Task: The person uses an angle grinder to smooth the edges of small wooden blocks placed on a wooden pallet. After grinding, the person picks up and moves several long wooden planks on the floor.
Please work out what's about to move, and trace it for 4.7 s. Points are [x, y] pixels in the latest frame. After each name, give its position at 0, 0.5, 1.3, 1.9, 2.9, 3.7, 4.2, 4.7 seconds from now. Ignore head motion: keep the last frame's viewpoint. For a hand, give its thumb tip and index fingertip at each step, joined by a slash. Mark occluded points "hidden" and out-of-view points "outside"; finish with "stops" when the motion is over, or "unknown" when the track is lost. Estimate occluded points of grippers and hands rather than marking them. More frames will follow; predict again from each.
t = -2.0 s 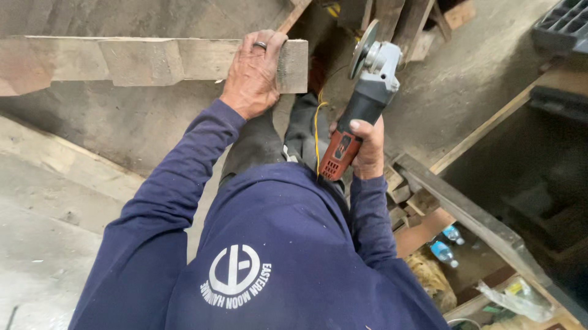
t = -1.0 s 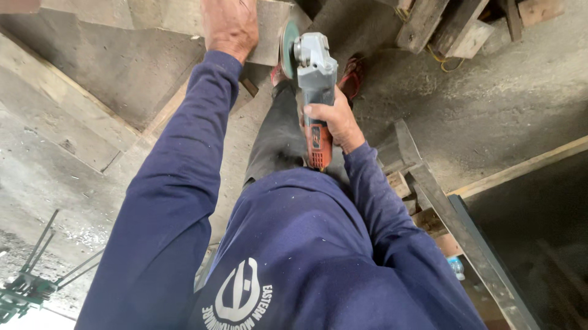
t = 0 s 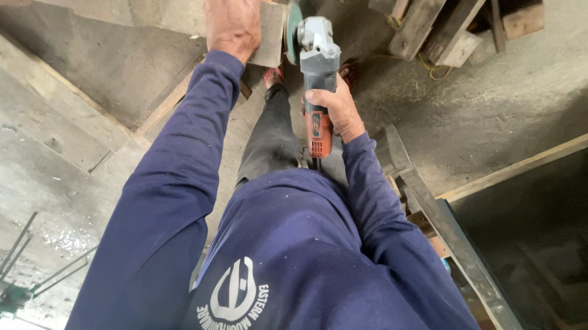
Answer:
orange and grey angle grinder: [318, 81] [321, 75] [317, 85] [319, 79] [313, 107] [310, 109] [312, 104] [313, 91]
wooden plank with attached blocks: [152, 14] [166, 16] [178, 18] [181, 22] [195, 26] stops
left hand: [247, 7]/[245, 7] [249, 5]/[247, 6] [251, 6]/[249, 8] [252, 14]/[250, 14] [255, 16]/[252, 19] unknown
right hand: [311, 92]/[313, 76] [314, 83]/[316, 70] [308, 103]/[310, 81] [312, 94]/[315, 71] [304, 120]/[308, 97] [302, 124]/[306, 99] [305, 118]/[308, 96] [305, 104]/[308, 87]

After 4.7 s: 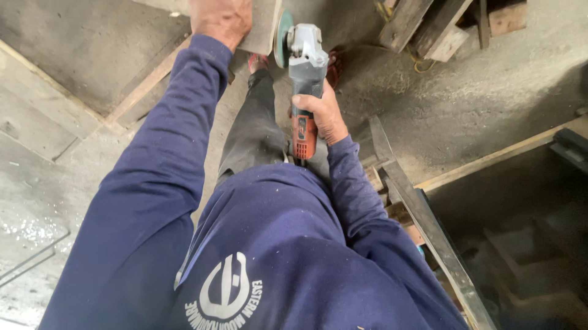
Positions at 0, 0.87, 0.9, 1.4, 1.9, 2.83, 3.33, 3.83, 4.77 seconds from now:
orange and grey angle grinder: [306, 84] [310, 76] [311, 77] [309, 68] [313, 70] [303, 89] [307, 87] [309, 74] [301, 98]
right hand: [298, 98]/[300, 79] [303, 88]/[303, 68] [304, 87]/[304, 66] [302, 77]/[302, 66] [307, 82]/[307, 64] [297, 106]/[297, 87] [299, 95]/[300, 75] [299, 87]/[302, 70] [293, 110]/[297, 89]

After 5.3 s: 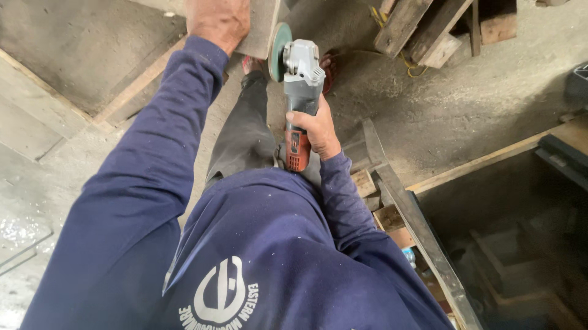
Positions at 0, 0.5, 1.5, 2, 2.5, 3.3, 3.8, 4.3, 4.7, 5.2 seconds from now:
orange and grey angle grinder: [300, 101] [300, 107] [303, 91] [301, 101] [312, 64] [293, 77] [311, 83] [319, 92] [322, 102] [320, 104]
wooden plank with attached blocks: [177, 3] [176, 3] outside outside outside hidden hidden outside [167, 3] outside
right hand: [293, 112]/[296, 88] [291, 122]/[294, 93] [295, 108]/[298, 84] [294, 114]/[294, 93] [306, 80]/[305, 62] [283, 97]/[286, 78] [304, 98]/[304, 80] [311, 104]/[312, 89] [312, 116]/[310, 104] [306, 120]/[310, 103]

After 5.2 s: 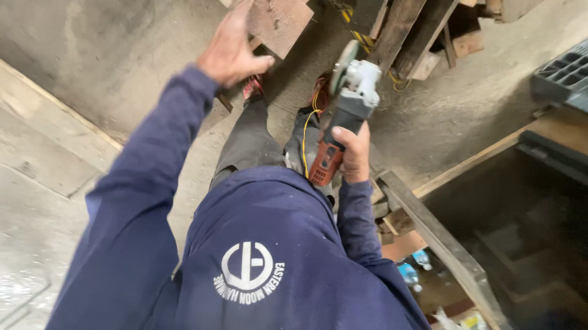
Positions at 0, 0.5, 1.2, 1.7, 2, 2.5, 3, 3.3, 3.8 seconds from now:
orange and grey angle grinder: [346, 116] [308, 104] [316, 104] [320, 102] [316, 107] [317, 100] [317, 102] [323, 100] [309, 114]
wooden plank with attached blocks: [271, 18] [265, 15] outside outside outside outside outside outside outside
left hand: [267, 50]/outside outside/[255, 1] outside outside outside outside outside [270, 3]/outside [287, 29]/outside
right hand: [338, 130]/[336, 118] [301, 115]/[301, 98] [309, 112]/[311, 96] [310, 113]/[311, 96] [308, 114]/[312, 97] [309, 109]/[312, 93] [310, 105]/[315, 89] [315, 105]/[319, 88] [303, 120]/[304, 104]

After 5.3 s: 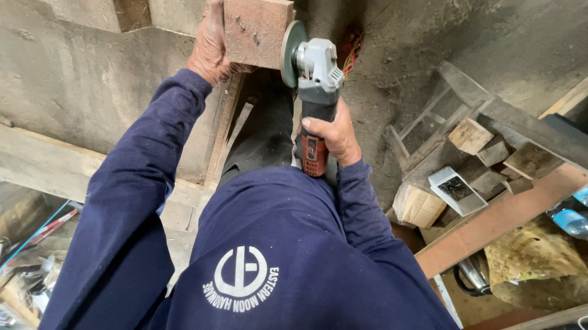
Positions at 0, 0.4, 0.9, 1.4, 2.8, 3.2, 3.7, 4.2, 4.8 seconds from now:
orange and grey angle grinder: [317, 104] [315, 114] [321, 102] [320, 93] [321, 85] [323, 81] [323, 71] [324, 83] [321, 97]
wooden plank with attached blocks: [156, 15] [173, 18] [171, 9] outside outside outside outside outside outside
left hand: outside/[252, 15] [220, 9]/[248, 8] [210, 5]/outside [223, 15]/[239, 4] [267, 56]/outside [263, 51]/outside [264, 49]/outside [262, 55]/outside [260, 46]/outside
right hand: [308, 122]/[310, 97] [305, 130]/[308, 104] [308, 115]/[312, 93] [309, 106]/[315, 84] [309, 100]/[315, 70] [311, 99]/[317, 69] [313, 90]/[320, 62] [310, 96]/[318, 73] [317, 111]/[311, 92]

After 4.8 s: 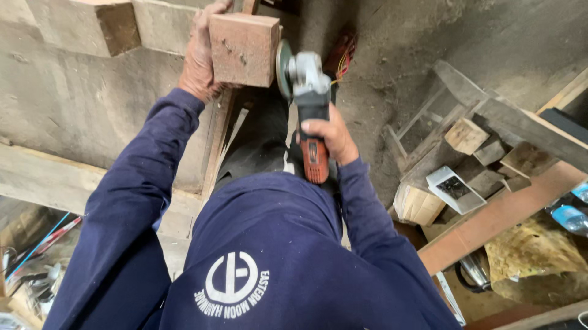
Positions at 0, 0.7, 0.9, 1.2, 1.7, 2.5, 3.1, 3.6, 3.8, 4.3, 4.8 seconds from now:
orange and grey angle grinder: [311, 108] [310, 114] [310, 109] [309, 124] [307, 135] [312, 127] [316, 132] [332, 117] [340, 123] [334, 109] [343, 126]
wooden plank with attached blocks: [135, 27] [144, 39] [152, 49] [162, 55] [155, 58] [171, 55] [155, 52] [169, 110] stops
left hand: [249, 59]/[223, 9] [255, 75]/[221, 9] [208, 34]/[228, 20] [204, 30]/[229, 20] [200, 25]/[231, 18] [224, 47]/outside [252, 60]/[223, 7] [276, 135]/[263, 121] [345, 143]/[345, 128] [352, 123]/[345, 112] [363, 144]/[357, 124]
right hand: [307, 124]/[302, 104] [307, 127]/[301, 109] [303, 125]/[301, 105] [301, 141]/[299, 117] [302, 153]/[297, 128] [309, 143]/[302, 116] [317, 149]/[306, 128] [321, 136]/[325, 107] [330, 144]/[339, 111] [328, 154]/[335, 119] [346, 177]/[356, 122]

